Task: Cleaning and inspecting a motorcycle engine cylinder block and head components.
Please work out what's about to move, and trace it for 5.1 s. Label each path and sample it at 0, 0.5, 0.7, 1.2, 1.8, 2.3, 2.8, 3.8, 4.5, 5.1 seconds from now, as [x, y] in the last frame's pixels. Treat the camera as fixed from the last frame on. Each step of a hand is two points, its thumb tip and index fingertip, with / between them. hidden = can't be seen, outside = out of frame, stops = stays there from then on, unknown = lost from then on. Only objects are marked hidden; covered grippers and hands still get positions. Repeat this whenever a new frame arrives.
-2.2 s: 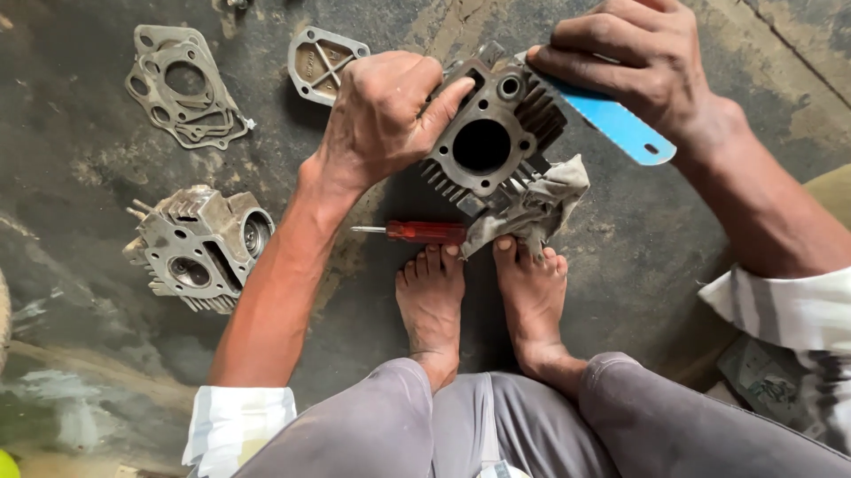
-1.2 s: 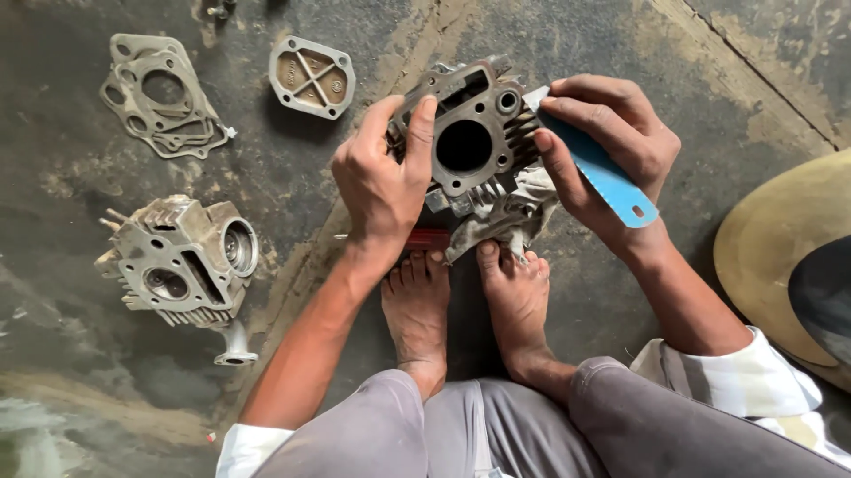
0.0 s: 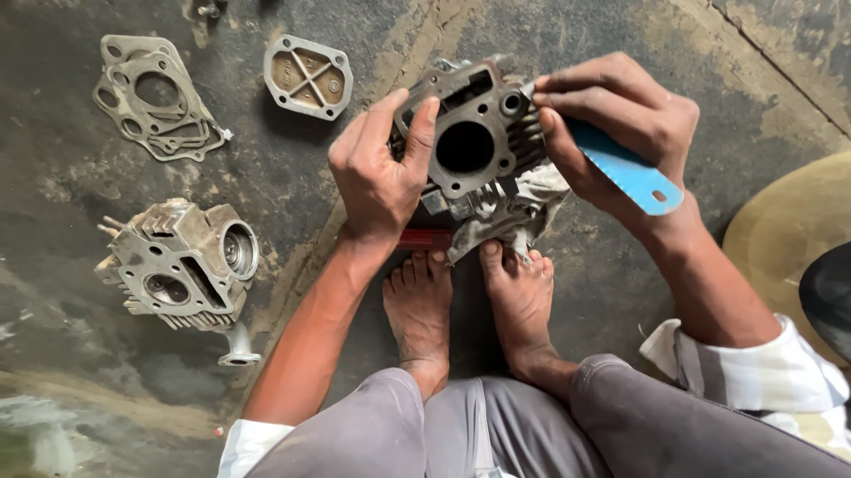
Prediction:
blue hacksaw blade scraper: [616, 162] [634, 168] [620, 169] [609, 163] [615, 153] [604, 168] [609, 163] [626, 155] [629, 160] [624, 171]
left hand: [432, 105]/[404, 90] [429, 104]/[401, 90] [430, 104]/[403, 90] [429, 108]/[403, 92] [433, 109]/[407, 95] [417, 93]/[402, 99] [418, 94]/[399, 97] [426, 94]/[404, 94] stops
right hand: [546, 102]/[543, 98] [564, 117]/[555, 109] [551, 117]/[545, 110] [543, 110]/[540, 104] [543, 104]/[539, 101] [540, 111]/[538, 101] [549, 119]/[542, 104] [559, 106]/[550, 97] [559, 112]/[550, 103] [562, 122]/[554, 112]

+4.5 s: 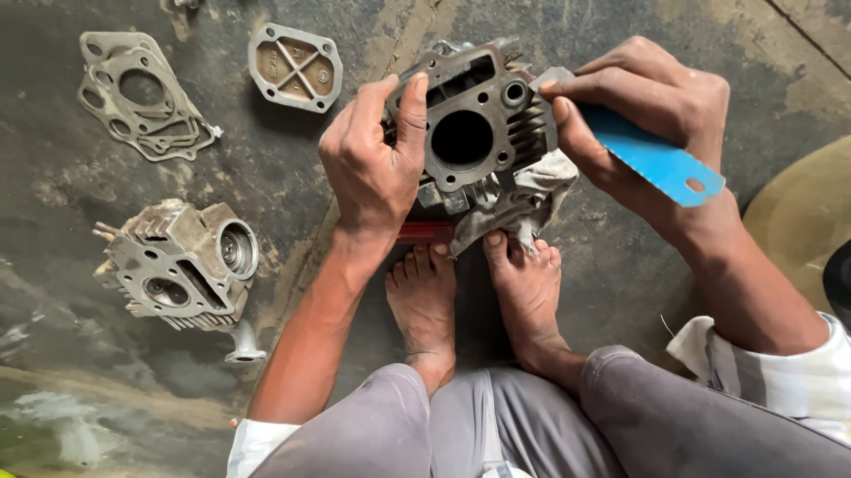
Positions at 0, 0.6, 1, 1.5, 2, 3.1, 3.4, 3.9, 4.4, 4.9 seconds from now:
blue hacksaw blade scraper: [642, 151] [637, 163] [627, 155] [643, 167] [663, 174] [619, 164] [648, 170] [644, 172] [643, 157] [644, 169]
left hand: [420, 83]/[397, 82] [418, 83]/[400, 86] [425, 84]/[402, 86] [433, 86]/[409, 83] [435, 85]/[409, 86] [422, 87]/[406, 96] [404, 81]/[401, 80] [408, 92]/[404, 121] [410, 89]/[402, 124] [407, 91]/[397, 133]
right hand: [565, 99]/[555, 89] [569, 109]/[558, 98] [561, 104]/[549, 92] [575, 113]/[564, 103] [600, 131]/[579, 111] [567, 113]/[549, 98] [581, 138]/[590, 104] [578, 125]/[571, 103] [578, 105]/[564, 92] [581, 120]/[567, 105]

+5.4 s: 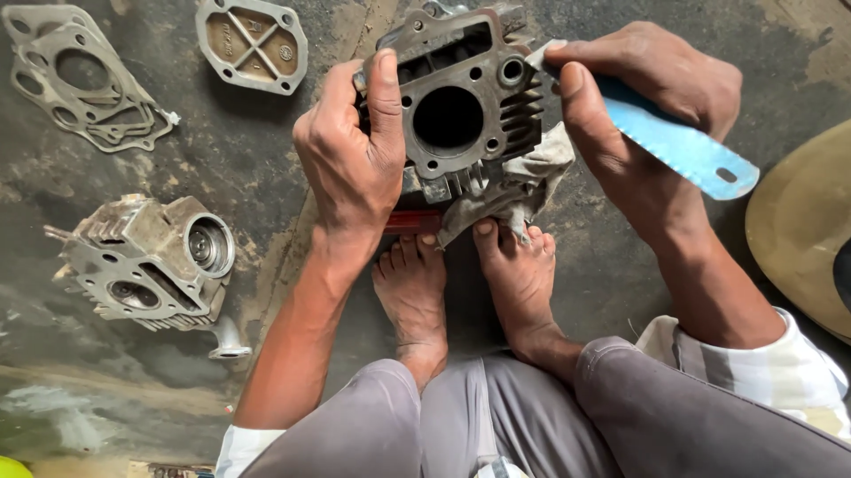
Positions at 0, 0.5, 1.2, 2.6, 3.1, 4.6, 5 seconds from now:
blue hacksaw blade scraper: [661, 133] [658, 131] [675, 177] [645, 178] [654, 169] [624, 177] [636, 168]
left hand: [385, 61]/[379, 81] [393, 55]/[379, 66] [398, 67]/[378, 104] [393, 65]/[374, 105] [396, 67]/[379, 97] [392, 61]/[376, 91] [396, 64]/[375, 91]
right hand: [579, 74]/[564, 61] [579, 66]/[567, 54] [597, 101]/[589, 85] [573, 117]/[560, 101] [582, 106]/[566, 95] [557, 123]/[561, 89] [574, 105]/[561, 89]

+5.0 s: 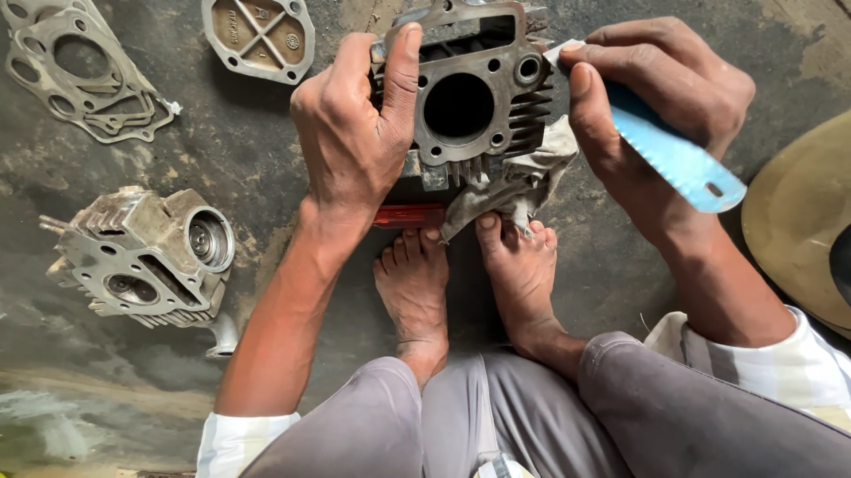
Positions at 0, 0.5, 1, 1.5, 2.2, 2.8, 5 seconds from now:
finned metal cylinder block: [467, 93] [464, 95] [464, 96] [465, 96] [460, 96] [464, 89] [503, 48]
left hand: [410, 38]/[386, 69] [411, 38]/[386, 67] [410, 35]/[383, 64] [412, 39]/[386, 66] [416, 37]/[390, 72] [419, 27]/[386, 65] [485, 190]/[501, 163]
right hand: [593, 78]/[579, 62] [592, 57]/[578, 45] [588, 86]/[575, 62] [579, 78]/[565, 60] [555, 64]/[550, 45] [559, 45]/[557, 23] [554, 171]/[556, 149]

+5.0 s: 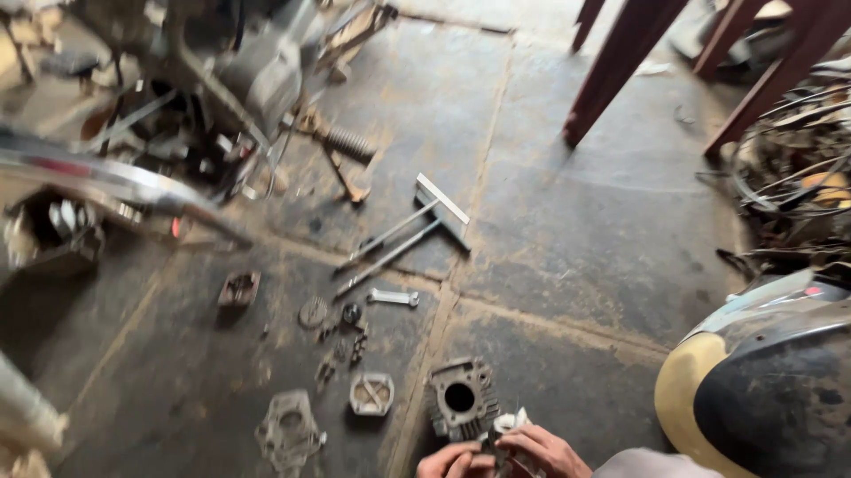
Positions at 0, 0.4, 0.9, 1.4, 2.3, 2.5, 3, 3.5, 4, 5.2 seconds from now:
dirty white rag: [511, 421] [511, 421] [511, 421] [511, 421] [465, 442] [438, 429] [455, 470] [476, 386] [468, 463] [419, 353]
left hand: [474, 471]/[479, 454] outside/[478, 467] outside/[382, 456] outside/[367, 435] [346, 399]/[401, 348] [375, 397]/[420, 348] [372, 413]/[404, 363] [484, 469]/[473, 423] [430, 467]/[401, 436] [469, 445]/[395, 387]
right hand: [514, 454]/[505, 438] outside [360, 364]/[363, 359] [494, 417]/[492, 398] outside/[464, 462] [422, 431]/[421, 424] outside/[440, 452] [442, 368]/[439, 354] [487, 473]/[449, 469] [428, 377]/[407, 368]

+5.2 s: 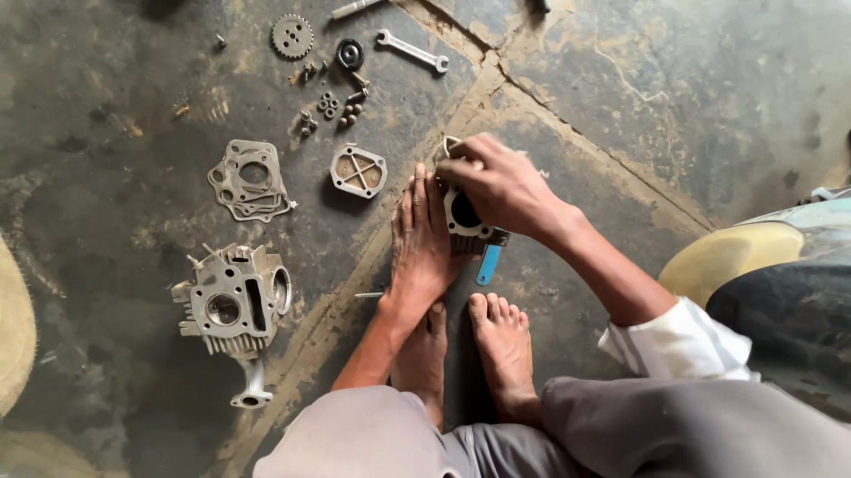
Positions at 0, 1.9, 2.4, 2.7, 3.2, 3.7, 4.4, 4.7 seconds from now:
dirty white rag: [456, 149] [543, 165] [539, 187] [547, 143] [499, 248] [487, 253] [530, 240] [479, 192]
right hand: [470, 176]/[451, 157] [521, 207]/[525, 177] [520, 211]/[528, 184] [528, 173]/[542, 137] [503, 258]/[492, 232] [480, 290]/[461, 268] [538, 228]/[526, 215] [475, 221]/[456, 194]

